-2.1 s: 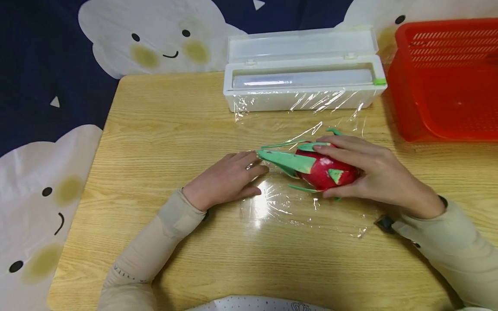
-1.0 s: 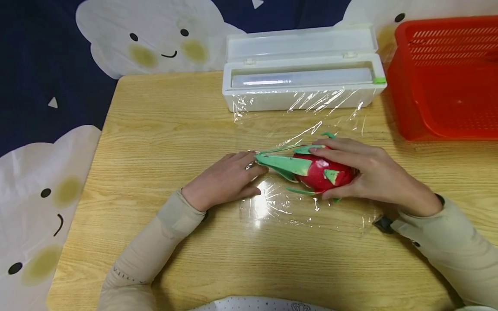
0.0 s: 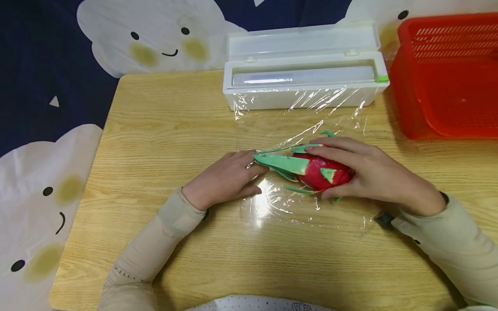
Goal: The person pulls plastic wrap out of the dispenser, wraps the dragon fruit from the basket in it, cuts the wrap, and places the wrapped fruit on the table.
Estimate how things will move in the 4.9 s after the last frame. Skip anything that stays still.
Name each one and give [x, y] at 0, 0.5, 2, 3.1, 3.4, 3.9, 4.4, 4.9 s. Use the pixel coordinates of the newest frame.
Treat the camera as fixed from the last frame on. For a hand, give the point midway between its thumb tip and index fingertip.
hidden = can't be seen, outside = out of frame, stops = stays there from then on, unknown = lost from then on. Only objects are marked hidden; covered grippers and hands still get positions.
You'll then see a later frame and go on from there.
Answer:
right hand: [318, 177] [318, 178] [319, 176] [322, 173] [321, 173] [322, 175] [322, 175] [329, 173]

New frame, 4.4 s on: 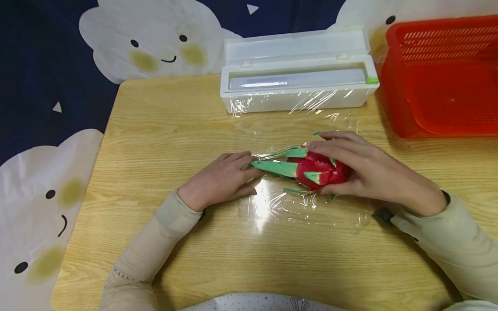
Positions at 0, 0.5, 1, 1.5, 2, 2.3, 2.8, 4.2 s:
left hand: [261, 183] [261, 182] [259, 182] [257, 184] [256, 183] [254, 183] [254, 185] [260, 216]
right hand: [316, 173] [322, 171] [327, 165] [331, 169] [333, 171] [339, 171] [350, 167] [351, 226]

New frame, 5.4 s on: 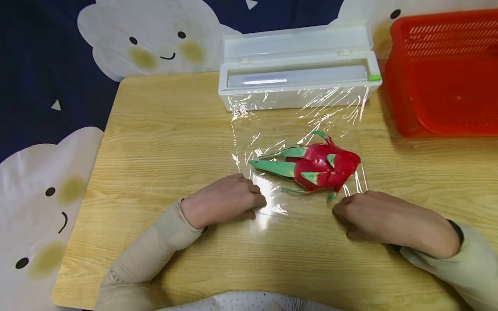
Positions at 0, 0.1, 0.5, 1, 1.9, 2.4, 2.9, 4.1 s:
clear plastic wrap sheet: [299, 162] [299, 161] [299, 157] [299, 155] [299, 150] [299, 147] [299, 145] [299, 143]
left hand: [253, 213] [253, 211] [254, 208] [256, 205] [255, 189] [254, 181] [255, 168] [276, 163]
right hand: [351, 231] [352, 230] [352, 227] [359, 220] [363, 207] [362, 194] [360, 188] [355, 187]

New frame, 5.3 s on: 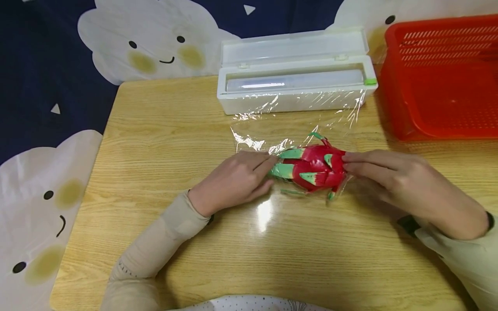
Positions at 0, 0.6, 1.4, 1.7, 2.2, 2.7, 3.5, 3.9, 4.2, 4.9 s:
red dragon fruit with green leaves: [312, 168] [312, 166] [308, 158] [307, 158] [310, 158] stops
right hand: [352, 177] [349, 169] [337, 163] [334, 162] [335, 153] [343, 159] [347, 154] [346, 165] [345, 165] [344, 159]

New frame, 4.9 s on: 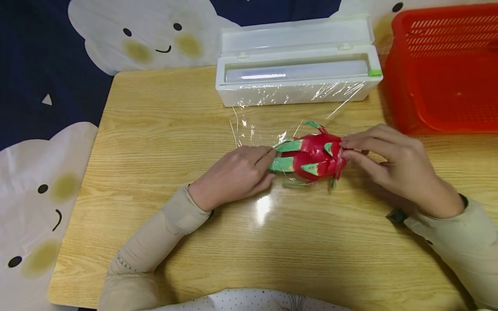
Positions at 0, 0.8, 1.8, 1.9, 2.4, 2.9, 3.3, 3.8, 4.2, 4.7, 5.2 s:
red dragon fruit with green leaves: [310, 157] [311, 157] [308, 158] [307, 157] [308, 155] [307, 153] [307, 151] [308, 150] [309, 147] [309, 144] [309, 141]
clear plastic wrap sheet: [297, 136] [297, 135] [297, 137] [297, 136] [298, 135] [297, 134] [298, 133] [298, 132] [299, 131] [298, 128] [298, 126]
left hand: [277, 163] [276, 163] [274, 161] [274, 162] [274, 158] [271, 158] [271, 151] [271, 146] [269, 143] [269, 144] [269, 132]
right hand: [347, 155] [347, 164] [344, 161] [345, 160] [344, 154] [343, 152] [344, 151] [343, 148] [345, 147] [345, 142] [345, 136]

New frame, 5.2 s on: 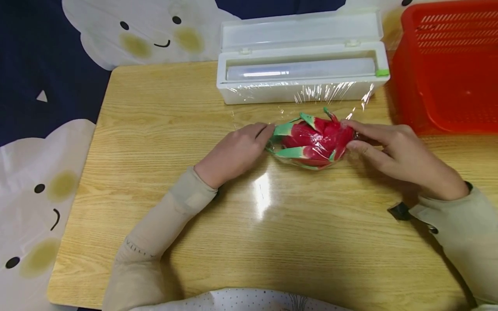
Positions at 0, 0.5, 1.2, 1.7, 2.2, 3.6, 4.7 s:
right hand: [350, 137] [352, 130] [339, 148] [334, 138] [334, 131] [336, 135] [340, 140]

